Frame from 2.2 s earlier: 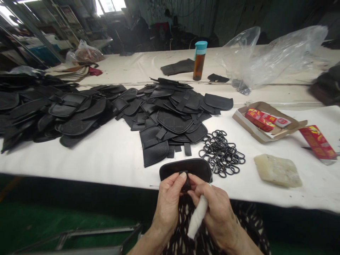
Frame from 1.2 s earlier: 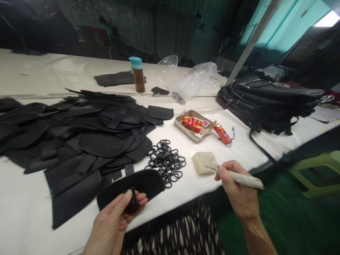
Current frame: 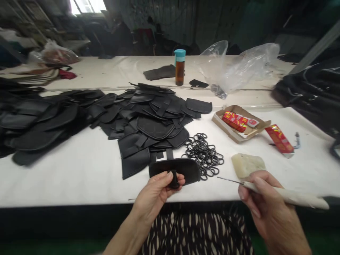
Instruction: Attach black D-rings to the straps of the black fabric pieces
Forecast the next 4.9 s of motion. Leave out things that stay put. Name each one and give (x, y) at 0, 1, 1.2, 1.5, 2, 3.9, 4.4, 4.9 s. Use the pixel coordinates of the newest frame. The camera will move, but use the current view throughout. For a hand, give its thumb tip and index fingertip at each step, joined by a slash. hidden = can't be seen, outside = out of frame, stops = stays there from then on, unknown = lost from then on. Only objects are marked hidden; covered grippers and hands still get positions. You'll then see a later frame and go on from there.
awl with white wrapped handle: (282, 194) (209, 180) (206, 180) (205, 184) (230, 193) hidden hidden (244, 212)
black fabric piece with strap: (134, 155) (134, 155) (134, 155) (134, 155) (134, 155) (133, 167) (143, 194) (146, 190)
black D-ring: (175, 185) (172, 187) (172, 187) (171, 188) (168, 188) hidden hidden hidden
left hand: (175, 174)/(178, 176) (172, 175)/(179, 178) (172, 175)/(179, 178) (171, 173)/(178, 179) (171, 173)/(175, 180) (149, 149)/(139, 136) (152, 167)/(140, 159) (149, 167)/(149, 160)
right hand: (252, 176)/(251, 187) (195, 170)/(195, 180) (192, 170)/(193, 180) (188, 177)/(189, 184) (208, 183)/(209, 189) unknown

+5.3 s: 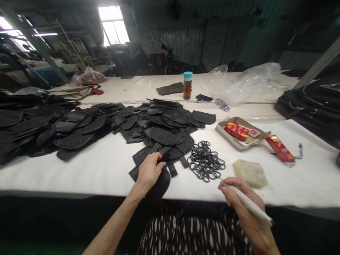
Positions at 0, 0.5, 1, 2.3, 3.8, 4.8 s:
awl with white wrapped handle: (247, 202) (227, 199) (210, 186) (193, 184) (178, 217) (187, 196)
black fabric piece with strap: (158, 184) (173, 177) (187, 191) (183, 192) (174, 182) (174, 180)
black D-ring: hidden hidden (206, 172) (185, 168) hidden hidden
left hand: (163, 162)/(164, 162) (172, 158)/(169, 159) (187, 166)/(189, 165) (184, 167)/(186, 162) (176, 178)/(178, 183) (178, 182)/(185, 186)
right hand: (222, 185)/(223, 185) (219, 184)/(214, 179) (212, 174)/(205, 170) (191, 173)/(185, 172) (176, 201)/(170, 211) (181, 184)/(184, 186)

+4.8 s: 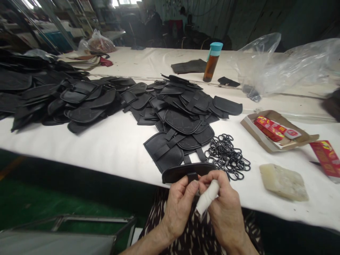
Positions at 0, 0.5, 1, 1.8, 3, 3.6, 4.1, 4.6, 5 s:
awl with white wrapped handle: (208, 197) (206, 196) (220, 183) (218, 190) (218, 187) (312, 219) outside outside (338, 199)
black fabric piece with strap: (190, 174) (189, 173) (187, 174) (187, 175) (188, 173) (190, 169) (190, 160) (195, 157) (195, 158)
black D-ring: hidden hidden (189, 194) (188, 191) (185, 192) (188, 185) (190, 175) (194, 171) (195, 172)
left hand: (199, 180)/(205, 184) (195, 177)/(200, 191) (190, 176)/(201, 184) (190, 176)/(197, 185) (189, 175)/(193, 183) (190, 170)/(194, 177) (190, 165)/(194, 166) (192, 160)/(200, 162) (194, 162)/(200, 163)
right hand: (201, 181)/(204, 184) (199, 182)/(202, 185) (203, 168)/(211, 170) (203, 171)/(211, 177) (202, 170)/(207, 174) (280, 204)/(257, 180) outside/(336, 206) (316, 182)/(313, 196) (308, 178)/(307, 191)

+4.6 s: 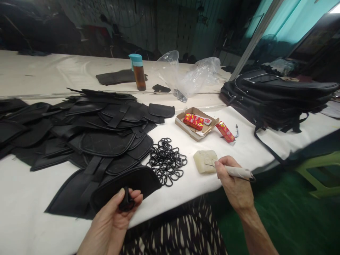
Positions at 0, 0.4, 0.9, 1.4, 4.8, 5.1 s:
awl with white wrapped handle: (234, 171) (228, 168) (219, 185) (170, 195) (190, 209) (193, 203)
black fabric piece with strap: (126, 187) (127, 188) (127, 195) (121, 198) hidden hidden
black fabric piece with strap: (80, 193) (80, 193) (80, 193) (80, 193) (97, 243) (99, 244)
black D-ring: (126, 206) (128, 207) (128, 211) (123, 216) hidden hidden
left hand: (126, 192)/(131, 191) (128, 193)/(132, 192) (125, 198)/(129, 198) (122, 202)/(129, 201) (104, 206)/(102, 188) (109, 200)/(107, 198)
right hand: (216, 161)/(219, 171) (213, 160)/(217, 169) (206, 176)/(209, 183) (151, 189)/(154, 198) (170, 201)/(175, 204) (173, 190)/(174, 187)

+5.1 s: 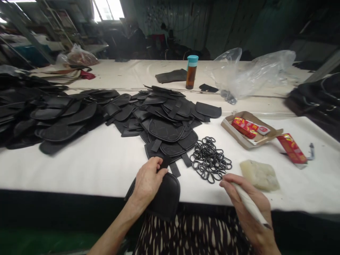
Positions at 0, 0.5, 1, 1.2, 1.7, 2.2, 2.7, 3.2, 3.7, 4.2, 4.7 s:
awl with white wrapped handle: (249, 203) (231, 193) (217, 193) (215, 193) (218, 190) (204, 191) (203, 194) (200, 197) (211, 185) (215, 180) (192, 230)
black fabric piece with strap: (159, 196) (190, 194) (186, 195) (185, 199) (191, 207) (187, 210) (184, 209) (185, 205) (189, 206) (188, 191) (183, 184)
black D-ring: hidden hidden (213, 177) (211, 176) (210, 171) (195, 170) (192, 174) (191, 177) (193, 175) (193, 167) hidden
left hand: (165, 169)/(165, 168) (187, 170)/(183, 176) (185, 173)/(182, 180) (186, 176)/(186, 183) (194, 178)/(197, 183) (192, 178)/(195, 185) (191, 177)/(193, 184) (191, 178)/(193, 169) (191, 176)/(194, 174) (184, 182)/(186, 193) (186, 180)/(190, 186)
right hand: (225, 183)/(225, 180) (224, 180)/(222, 174) (218, 181)/(210, 178) (214, 180)/(209, 179) (219, 177)/(211, 170) (202, 178)/(196, 179) (199, 180)/(193, 184) (198, 183)/(192, 186) (197, 175)/(201, 173) (197, 167)/(202, 165) (188, 207)/(181, 221)

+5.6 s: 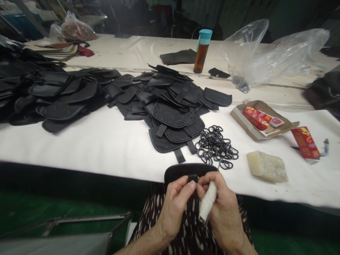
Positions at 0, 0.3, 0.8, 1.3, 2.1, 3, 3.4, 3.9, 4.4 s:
awl with white wrapped handle: (208, 200) (206, 200) (206, 199) (225, 181) (219, 178) (222, 171) (218, 169) (315, 202) outside
black fabric piece with strap: (191, 175) (191, 175) (190, 175) (187, 168) (186, 164) (185, 163) (186, 162) (186, 160) (180, 150)
black D-ring: hidden hidden hidden (186, 188) (181, 185) (182, 185) (183, 181) (184, 176) (179, 163)
left hand: (194, 181)/(197, 188) (196, 181)/(200, 192) (194, 178)/(196, 193) (188, 170)/(197, 179) (186, 166)/(191, 176) (187, 164)/(189, 173) (189, 163)/(191, 170) (188, 159)/(189, 167) (177, 152)/(181, 153)
right hand: (199, 185)/(201, 187) (199, 185)/(200, 188) (200, 186)/(200, 190) (204, 161)/(213, 165) (200, 161)/(207, 165) (200, 159)/(207, 160) (200, 159)/(206, 159) (298, 185)/(271, 171) (299, 180)/(293, 182)

